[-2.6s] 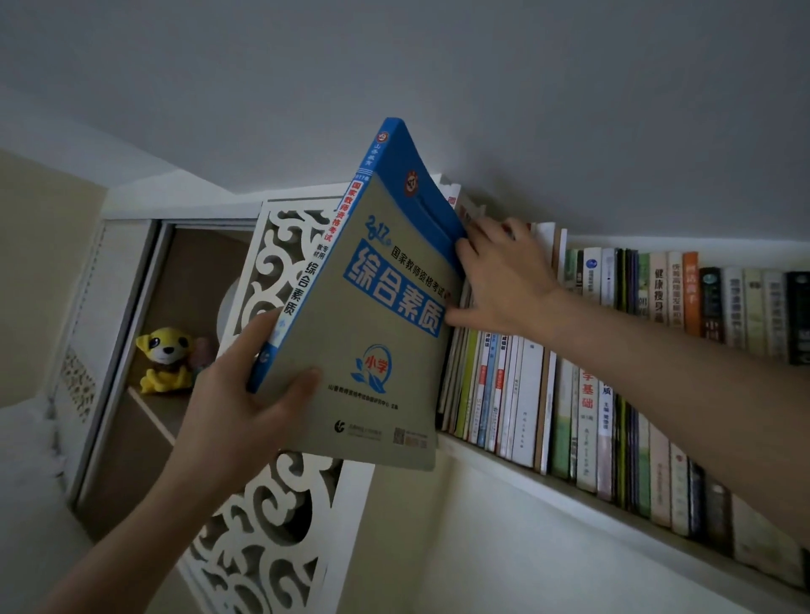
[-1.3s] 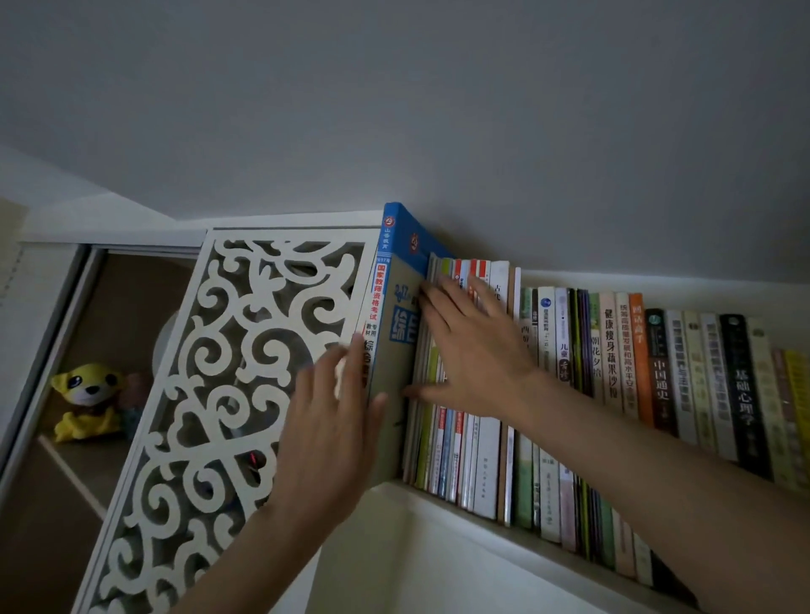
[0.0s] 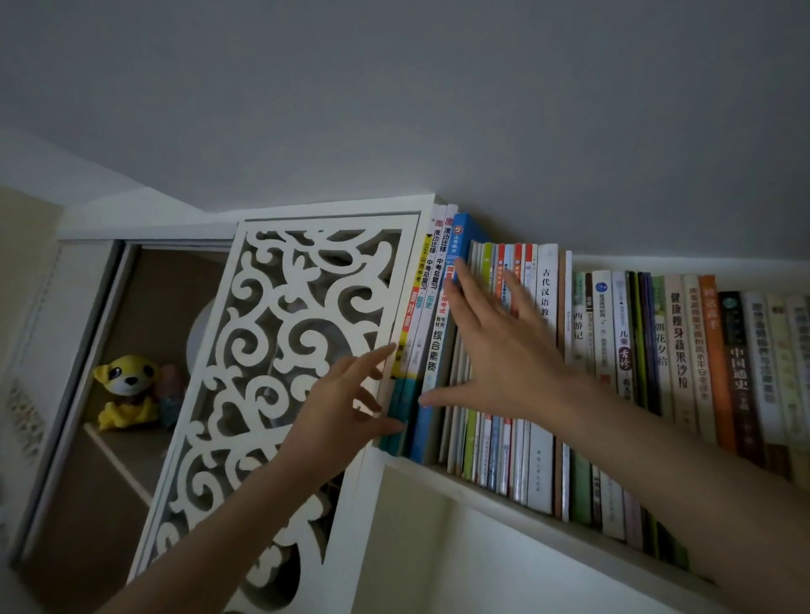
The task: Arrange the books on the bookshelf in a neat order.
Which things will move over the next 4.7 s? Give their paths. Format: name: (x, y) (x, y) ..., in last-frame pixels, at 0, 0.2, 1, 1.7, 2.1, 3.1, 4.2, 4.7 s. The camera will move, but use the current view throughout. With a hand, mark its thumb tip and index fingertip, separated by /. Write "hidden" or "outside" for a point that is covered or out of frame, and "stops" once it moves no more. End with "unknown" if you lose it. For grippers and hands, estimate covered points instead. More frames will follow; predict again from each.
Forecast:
left hand: (394, 418)/(400, 342) (408, 424)/(402, 387) (425, 462)/(406, 351) (472, 443)/(459, 334) (623, 485)/(509, 355) (710, 525)/(578, 380) outside/(685, 405) outside/(678, 391)
right hand: (413, 394)/(448, 267) (420, 397)/(453, 263) (419, 398)/(449, 268) (510, 395)/(528, 289) (743, 506)/(809, 347) outside outside outside

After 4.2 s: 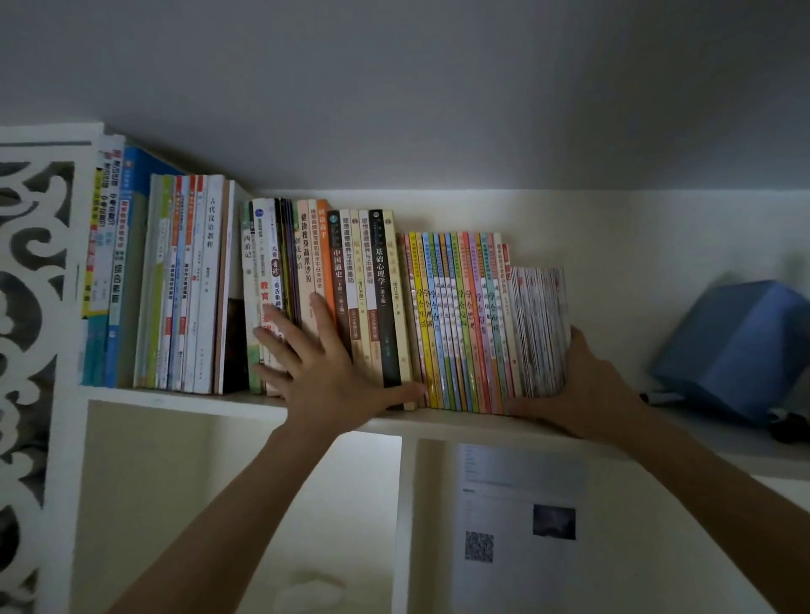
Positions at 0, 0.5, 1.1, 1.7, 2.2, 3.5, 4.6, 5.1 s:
bunch of thin white booklets: (540, 332) (541, 335) (525, 334) (524, 338) (522, 335) (533, 341) stops
left hand: (426, 382)/(312, 294) (412, 382)/(307, 285) (354, 387)/(276, 286) (346, 370)/(257, 300) (411, 379)/(343, 283) (531, 399)/(535, 350) (519, 412)/(512, 345) (523, 411)/(516, 347)
right hand: (499, 408)/(545, 324) (509, 410)/(529, 341) (511, 418)/(516, 321) (502, 408)/(521, 314) (487, 400)/(510, 326) (551, 382)/(557, 331) (520, 396)/(545, 272) (528, 384)/(534, 298)

